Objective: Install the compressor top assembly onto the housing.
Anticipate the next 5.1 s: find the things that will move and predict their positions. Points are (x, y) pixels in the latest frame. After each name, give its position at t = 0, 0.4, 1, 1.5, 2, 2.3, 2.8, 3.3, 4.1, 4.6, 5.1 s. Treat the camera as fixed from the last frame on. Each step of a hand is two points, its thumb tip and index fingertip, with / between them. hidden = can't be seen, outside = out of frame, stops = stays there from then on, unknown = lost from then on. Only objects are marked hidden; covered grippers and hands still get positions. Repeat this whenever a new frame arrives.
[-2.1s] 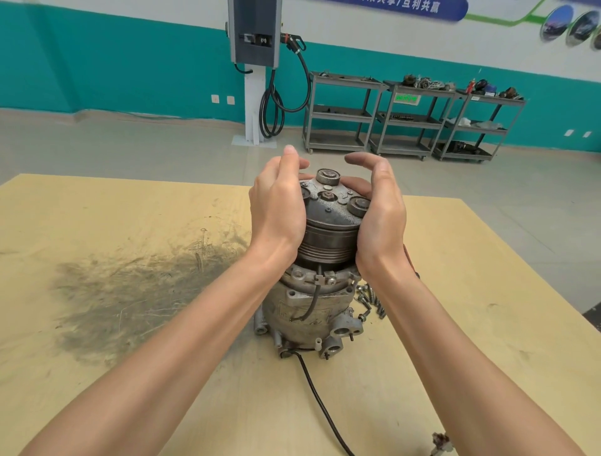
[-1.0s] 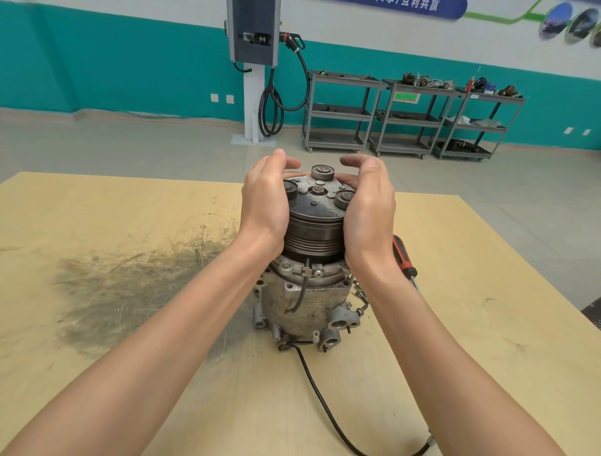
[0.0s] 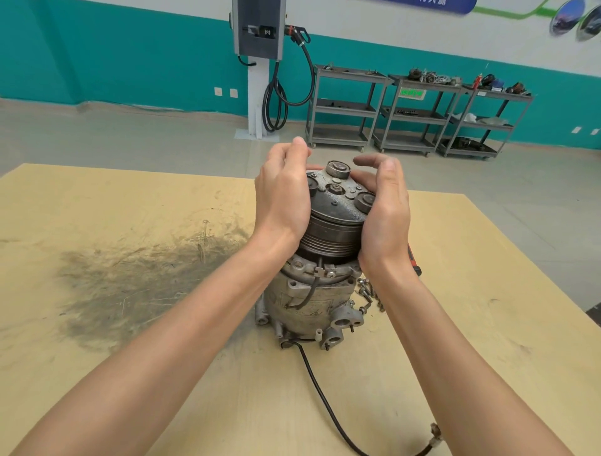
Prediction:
compressor top assembly with dark pulley: (332, 222) (330, 221) (329, 220) (327, 221) (323, 222) (326, 223) (315, 222) (312, 222) (323, 221) (321, 221) (324, 227)
left hand: (302, 133)/(318, 147) (290, 152)/(302, 155) (286, 151)/(298, 157) (284, 135)/(304, 156) (276, 138)/(305, 158) (283, 142)/(300, 150) (278, 144)/(299, 151) (292, 140)/(316, 149) (277, 150)/(303, 161) (276, 155)/(313, 170) (293, 142)/(330, 167)
right hand: (387, 160)/(354, 162) (368, 149)/(339, 152) (365, 149)/(335, 153) (373, 147)/(342, 152) (397, 159)/(383, 158) (356, 148)/(343, 152) (345, 154)/(339, 158) (333, 174)/(335, 163) (353, 144)/(335, 158) (337, 165)/(321, 174) (362, 182)/(352, 164)

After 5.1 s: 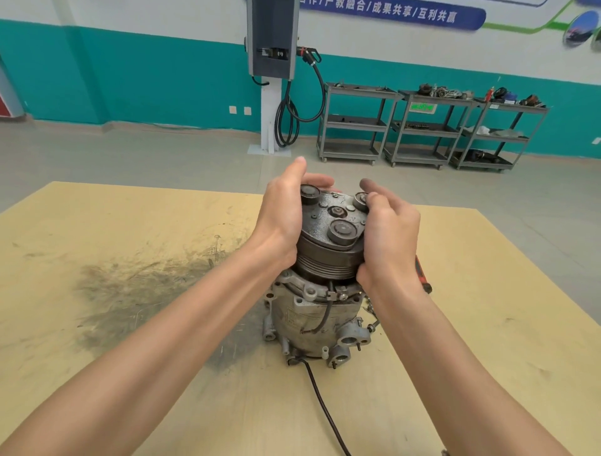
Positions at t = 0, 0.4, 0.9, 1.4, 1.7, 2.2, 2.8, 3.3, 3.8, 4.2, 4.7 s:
left hand: (300, 163)/(337, 186) (299, 164)/(332, 190) (318, 161)/(346, 189) (295, 169)/(321, 182) (291, 174)/(323, 182) (296, 167)/(330, 188) (288, 176)/(319, 183) (287, 179)/(315, 177) (296, 185)/(323, 180) (294, 178)/(329, 186) (264, 221)/(281, 210)
right hand: (368, 200)/(358, 182) (365, 193)/(354, 177) (382, 208)/(368, 187) (371, 193)/(349, 187) (366, 188)/(333, 194) (377, 190)/(343, 188) (365, 180)/(334, 182) (360, 176)/(330, 181) (367, 185)/(335, 189) (382, 194)/(347, 190) (397, 214)/(374, 208)

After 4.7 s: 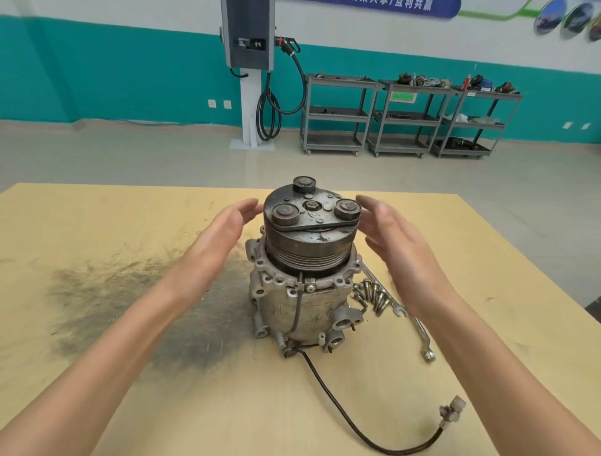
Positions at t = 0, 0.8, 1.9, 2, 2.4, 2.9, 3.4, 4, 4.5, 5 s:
compressor top assembly with dark pulley: (309, 235) (304, 234) (291, 238) (287, 238) (292, 236) (298, 234) (297, 235) (301, 234) (314, 234) (313, 235)
left hand: (242, 211)/(262, 201) (292, 302)/(265, 218) (290, 289)/(277, 221) (290, 287)/(277, 223) (289, 290)/(277, 221) (291, 305)/(279, 216) (299, 300)/(286, 229) (281, 296)/(261, 203) (317, 232)/(292, 146) (364, 249)/(361, 196)
right hand: (377, 198)/(355, 195) (285, 264)/(257, 167) (295, 265)/(258, 198) (296, 267)/(255, 200) (299, 262)/(260, 193) (276, 269)/(260, 183) (284, 259)/(260, 193) (283, 255)/(253, 194) (366, 181)/(354, 151) (388, 257)/(404, 254)

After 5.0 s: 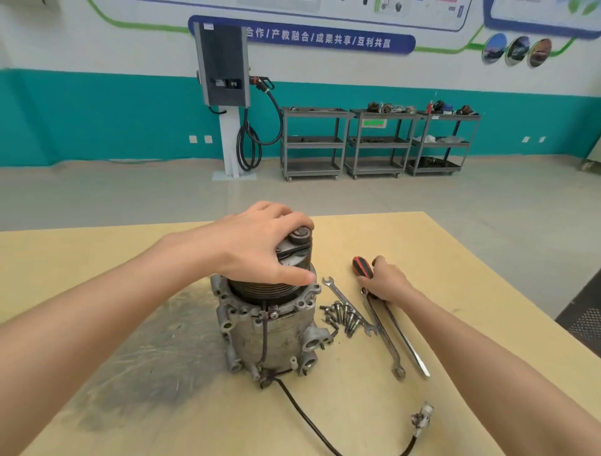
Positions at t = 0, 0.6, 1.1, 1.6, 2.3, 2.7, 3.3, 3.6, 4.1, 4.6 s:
compressor top assembly with dark pulley: (269, 264) (262, 265) (215, 273) hidden hidden hidden hidden hidden hidden hidden
silver compressor housing with cable: (270, 340) (270, 340) (256, 339) hidden hidden hidden hidden hidden hidden hidden
red and black screwdriver: (377, 291) (413, 236) (366, 224) hidden hidden hidden hidden hidden hidden hidden
left hand: (316, 275)/(315, 224) (299, 268)/(303, 229) (239, 272)/(248, 221) unknown
right hand: (358, 277)/(374, 273) (415, 187)/(422, 185) (425, 139)/(410, 159) unknown

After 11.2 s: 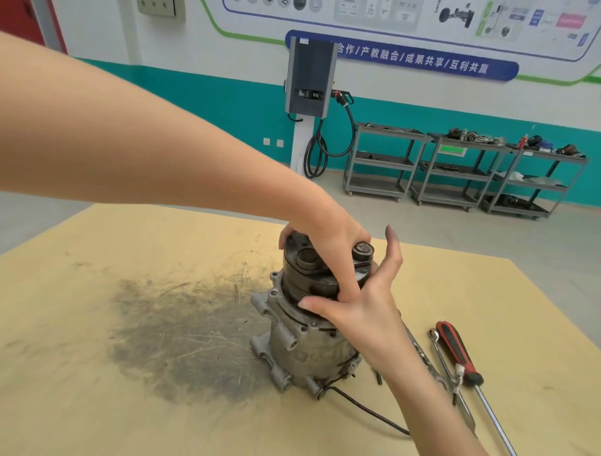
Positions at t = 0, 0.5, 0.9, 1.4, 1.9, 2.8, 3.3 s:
compressor top assembly with dark pulley: (324, 276) (326, 268) (338, 261) (328, 267) stops
right hand: (295, 305)/(386, 216) (306, 290)/(381, 212) (312, 283)/(373, 224) (296, 284)/(358, 236) (295, 287)/(365, 240) (296, 285)/(360, 238) (296, 292)/(360, 243)

